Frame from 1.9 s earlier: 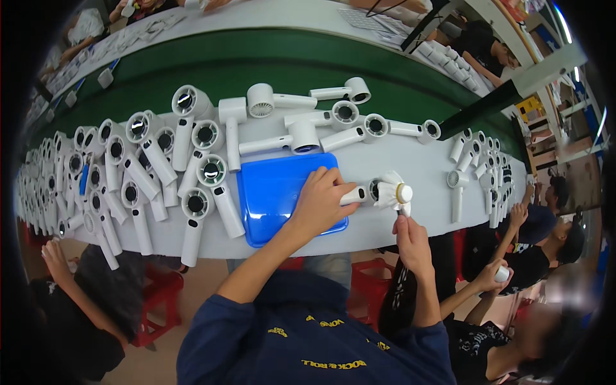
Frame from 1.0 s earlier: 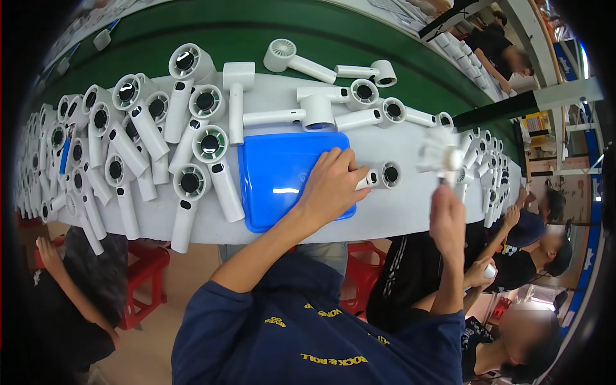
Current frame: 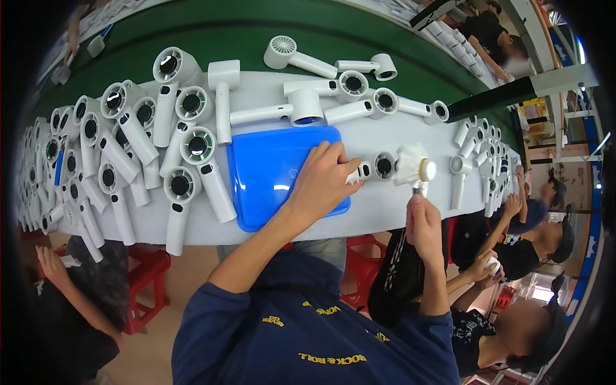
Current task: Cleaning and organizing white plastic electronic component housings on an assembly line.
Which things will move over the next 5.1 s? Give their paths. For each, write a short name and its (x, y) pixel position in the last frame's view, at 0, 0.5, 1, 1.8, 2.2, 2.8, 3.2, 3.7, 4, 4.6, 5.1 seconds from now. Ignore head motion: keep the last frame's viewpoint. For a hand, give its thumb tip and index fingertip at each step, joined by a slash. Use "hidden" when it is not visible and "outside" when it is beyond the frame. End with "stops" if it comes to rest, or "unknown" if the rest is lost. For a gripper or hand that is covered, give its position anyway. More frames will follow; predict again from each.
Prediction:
left hand: (359, 183)/(361, 162) (361, 183)/(357, 164) (360, 181)/(349, 169) (360, 180)/(365, 167) (360, 180)/(364, 166) (360, 177)/(362, 165) (357, 179)/(361, 164) (356, 178)/(361, 165) (356, 176)/(362, 164) (354, 171)/(353, 160) (354, 168)/(349, 163)
right hand: (417, 196)/(410, 219) (415, 193)/(403, 212) (427, 180)/(413, 194) (423, 180)/(410, 193) stops

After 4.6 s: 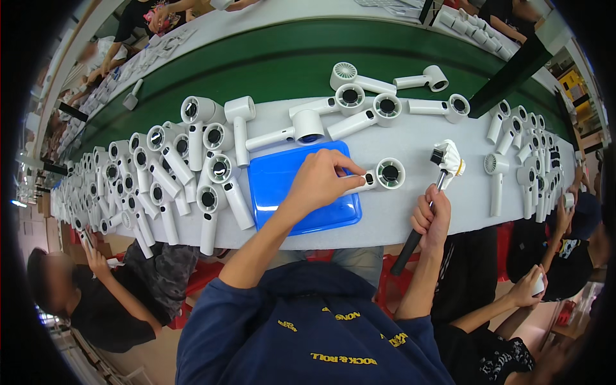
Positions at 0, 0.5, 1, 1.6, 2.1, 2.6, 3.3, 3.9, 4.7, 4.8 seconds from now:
left hand: (360, 181)/(361, 170) (360, 178)/(357, 174) (362, 180)/(355, 176) (362, 179)/(358, 175) (362, 178)/(361, 175) (361, 176)/(360, 173) (361, 178)/(359, 175) (365, 188)/(363, 176) (367, 184)/(378, 170) (366, 189)/(378, 168)

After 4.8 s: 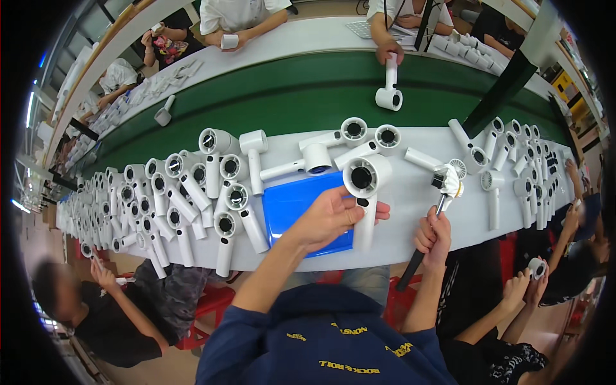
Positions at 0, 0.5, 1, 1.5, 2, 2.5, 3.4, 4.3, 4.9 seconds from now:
hammer with cloth-wrapped head: (440, 205) (439, 206) (428, 202) (435, 204) (434, 204) (434, 203) (428, 194) (451, 218) (483, 228)
white handheld fan housing: (365, 197) (361, 210) (510, 242) (525, 252) (524, 258) (527, 250) (538, 267) (538, 267) hidden
white handheld fan housing: (390, 88) (390, 88) (390, 88) (390, 88) (390, 88) (390, 88) (390, 88) (473, 154) (474, 226)
left hand: (370, 213)/(380, 193) (360, 234)/(370, 208) (497, 246)/(504, 239) (522, 250)/(519, 252) (521, 251)/(518, 253) (529, 243)/(526, 245) (532, 184)/(547, 146) (441, 150)/(461, 148) (422, 226)/(444, 200)
right hand: (436, 214)/(435, 221) (434, 214)/(433, 220) (427, 212)/(424, 205) (422, 213)/(420, 215) (421, 210)/(421, 214) (418, 212)/(420, 215) (410, 215)/(410, 208) (441, 227)/(442, 236) (472, 236)/(465, 208)

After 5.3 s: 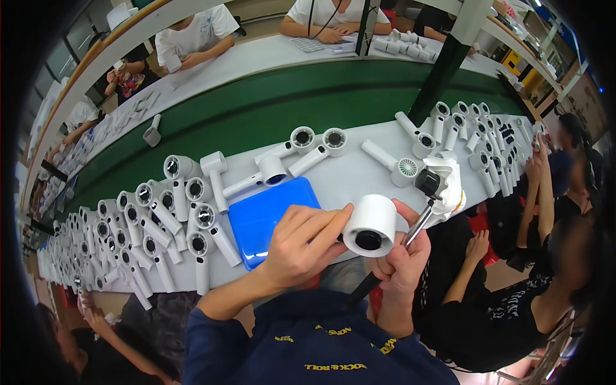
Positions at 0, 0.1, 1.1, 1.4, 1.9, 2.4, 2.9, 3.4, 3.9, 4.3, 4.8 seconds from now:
hammer with cloth-wrapped head: (420, 221) (416, 225) (392, 197) (389, 194) (392, 195) (391, 196) (389, 196) (389, 196) (391, 194) stops
white handheld fan housing: (360, 227) (352, 229) (119, 218) (96, 223) (111, 198) (118, 196) (120, 196) (124, 198) (75, 238) (85, 271) (98, 236)
left hand: (345, 243)/(351, 210) (346, 251)/(346, 219) (144, 226)/(136, 216) (107, 218)/(108, 223) (121, 194)/(117, 196) (124, 201)/(122, 201) (125, 211)/(124, 204) (125, 211)/(120, 204) (94, 250)/(91, 240) (104, 267)/(97, 269) (120, 234)/(110, 232)
right hand: (397, 243)/(395, 202) (393, 244)/(392, 203) (388, 201)/(381, 194) (390, 198)/(381, 194) (395, 198)/(385, 193) (395, 198)/(385, 194) (395, 199)/(383, 196) (393, 199)/(385, 196) stops

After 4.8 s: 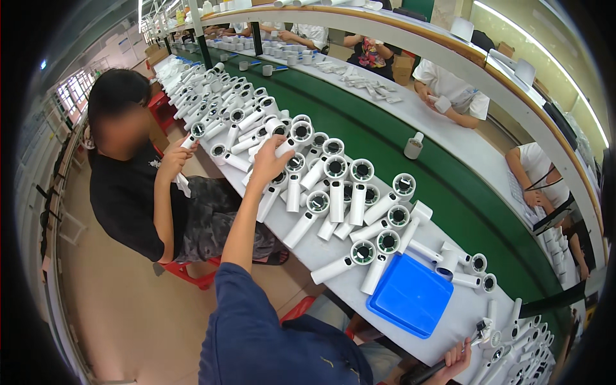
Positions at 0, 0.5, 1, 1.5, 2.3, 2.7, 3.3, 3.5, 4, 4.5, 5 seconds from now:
hammer with cloth-wrapped head: (474, 343) (472, 343) (468, 347) outside (480, 374) (477, 371) (465, 350) (466, 345) stops
white handheld fan housing: hidden hidden (496, 323) (490, 325) (452, 365) (456, 359) (423, 339) (373, 231) (299, 126) (300, 131) (310, 133)
left hand: (293, 153)/(285, 140) (287, 150)/(287, 144) (432, 240)/(441, 237) (485, 327)/(500, 325) (463, 356)/(467, 362) (449, 372)/(476, 339) (411, 350)/(441, 318) (363, 247)/(368, 219) (302, 135)/(296, 120) (304, 138)/(303, 124) (303, 136)/(305, 126)
right hand: (471, 346)/(469, 338) (470, 346)/(468, 338) (457, 351)/(458, 347) outside/(422, 384) (473, 375)/(475, 358) (467, 374)/(471, 357) (452, 351)/(453, 345) (454, 348)/(456, 341) (461, 342)/(464, 334) stops

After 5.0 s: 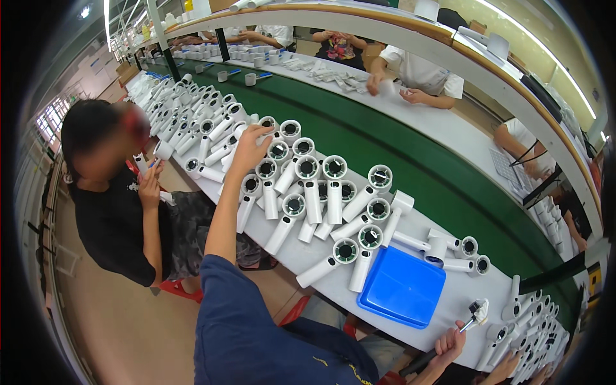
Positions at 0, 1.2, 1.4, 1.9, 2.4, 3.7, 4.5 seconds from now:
hammer with cloth-wrapped head: (466, 325) outside outside (466, 341) (482, 334) (482, 329) (487, 329)
white handheld fan housing: hidden (491, 335) (480, 332) (449, 308) (449, 312) (449, 312) (447, 317)
left hand: (272, 139)/(274, 128) (487, 356)/(491, 345) (471, 338)/(483, 328) (441, 314)/(452, 305) (440, 316)/(449, 306) (439, 315)/(449, 303) (439, 320)/(448, 309)
right hand: (462, 331)/(461, 322) outside outside/(433, 383) (467, 348)/(453, 345) (479, 342)/(465, 350) (480, 337)/(466, 353) (476, 333)/(471, 333)

